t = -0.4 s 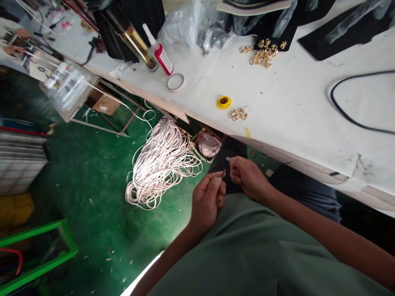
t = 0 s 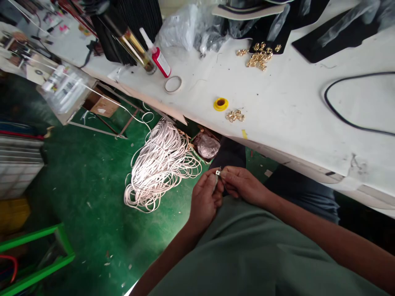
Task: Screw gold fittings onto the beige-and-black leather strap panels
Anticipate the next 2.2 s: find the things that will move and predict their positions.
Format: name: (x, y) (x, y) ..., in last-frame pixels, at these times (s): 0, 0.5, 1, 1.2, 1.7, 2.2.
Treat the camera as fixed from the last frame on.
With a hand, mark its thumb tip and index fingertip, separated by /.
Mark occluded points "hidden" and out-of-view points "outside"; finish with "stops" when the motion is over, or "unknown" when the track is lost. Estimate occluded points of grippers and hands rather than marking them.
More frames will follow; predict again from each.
small metal plate with hole: (218, 173) (234, 160) (222, 165) (240, 158) (221, 173) (230, 168)
right hand: (221, 171)/(226, 185) (235, 159)/(242, 171) (228, 161)/(235, 174) (239, 156)/(245, 169) (223, 172)/(228, 186) (235, 167)/(240, 180)

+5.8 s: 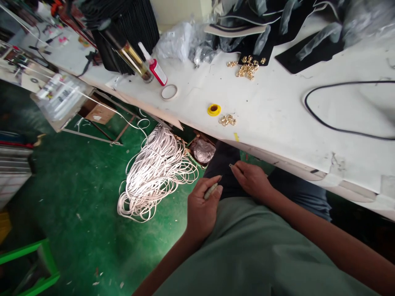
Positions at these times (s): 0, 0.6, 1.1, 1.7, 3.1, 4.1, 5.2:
small white-handled pointed tool: (212, 190) (205, 187) (206, 181) (208, 174) (209, 174) (211, 139) (271, 84)
small metal plate with hole: (231, 166) (223, 166) (215, 163) (210, 173) (216, 145) hidden hidden
left hand: (222, 184)/(221, 176) (211, 183)/(214, 173) unknown
right hand: (230, 167)/(238, 177) (225, 170)/(228, 178) (217, 165)/(225, 177) (211, 174)/(219, 184) (218, 148)/(215, 150) (216, 146)/(200, 131) (276, 73)/(267, 84)

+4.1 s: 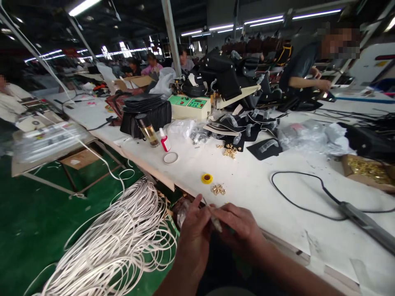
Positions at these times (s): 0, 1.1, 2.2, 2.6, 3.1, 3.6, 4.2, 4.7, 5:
small white-handled pointed tool: (213, 217) (250, 171) (227, 172) (219, 172) (217, 175) (219, 173) (220, 178) (218, 180) (220, 175)
gold fitting: hidden (225, 151) (212, 218) (212, 204) (209, 189) stops
left hand: (208, 208)/(200, 196) (224, 155)/(224, 155) (216, 214)/(214, 214) (216, 205)/(212, 203) (208, 193)/(211, 188) (209, 190)/(203, 180) (210, 189)/(202, 178) (210, 190)/(202, 179) (210, 189)/(205, 181)
right hand: (217, 225)/(208, 213) (251, 165)/(247, 170) unknown

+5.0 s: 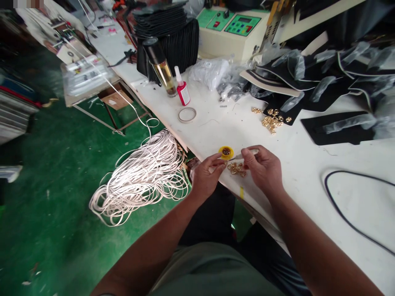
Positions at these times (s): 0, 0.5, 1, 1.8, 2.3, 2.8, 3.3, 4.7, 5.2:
small white-handled pointed tool: (244, 154) (265, 142) (304, 135) (305, 134) (251, 156) (253, 155) (251, 156) hidden hidden
gold fitting: hidden hidden (277, 114) (273, 125) (230, 166) (232, 162) (232, 163) (225, 171) (219, 176)
left hand: (225, 165)/(221, 154) (229, 167)/(228, 159) (275, 118)/(273, 117) (281, 119)/(274, 122) (233, 166)/(231, 161) (237, 165)/(230, 157) (237, 166)/(230, 156) (228, 173)/(225, 163) (223, 182)/(217, 169)
right hand: (243, 149)/(244, 156) (277, 136)/(268, 143) (335, 127)/(319, 133) (335, 126)/(318, 132) (261, 147)/(255, 152) (259, 149)/(255, 154) (256, 150)/(254, 155) unknown

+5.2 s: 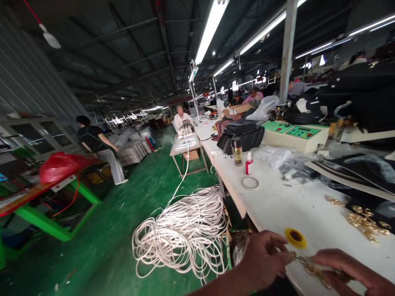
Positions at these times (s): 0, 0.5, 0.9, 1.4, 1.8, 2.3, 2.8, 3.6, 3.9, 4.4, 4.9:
small white-handled pointed tool: hidden hidden (331, 250) (320, 243) (326, 246) (323, 236) stops
gold fitting: (293, 255) (294, 257) (280, 246) (287, 255) (294, 261) outside hidden hidden hidden hidden hidden
left hand: (299, 263)/(289, 246) (291, 261)/(287, 248) (287, 250)/(279, 239) (291, 256)/(284, 248) (295, 261)/(287, 256) outside unknown

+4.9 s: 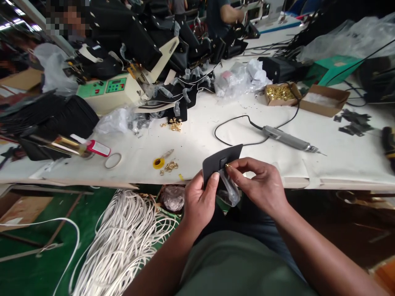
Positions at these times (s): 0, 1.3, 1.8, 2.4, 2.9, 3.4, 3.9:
gold fitting: (227, 165) (234, 172) hidden hidden hidden hidden hidden
beige-and-black leather strap panel: (222, 169) (227, 174) (231, 176) (237, 202) (232, 200) (230, 204) (225, 192)
left hand: (217, 174)/(220, 173) (228, 185)/(234, 176) (228, 194)/(235, 176) (236, 189)/(238, 173) (227, 171)/(227, 162) (226, 169)/(228, 163) (226, 166)/(227, 162)
right hand: (229, 168)/(229, 172) (234, 172)/(234, 178) (239, 183)/(237, 184) (238, 171)/(242, 177) (229, 164)/(235, 170) (230, 164)/(234, 165) (293, 142)/(293, 135)

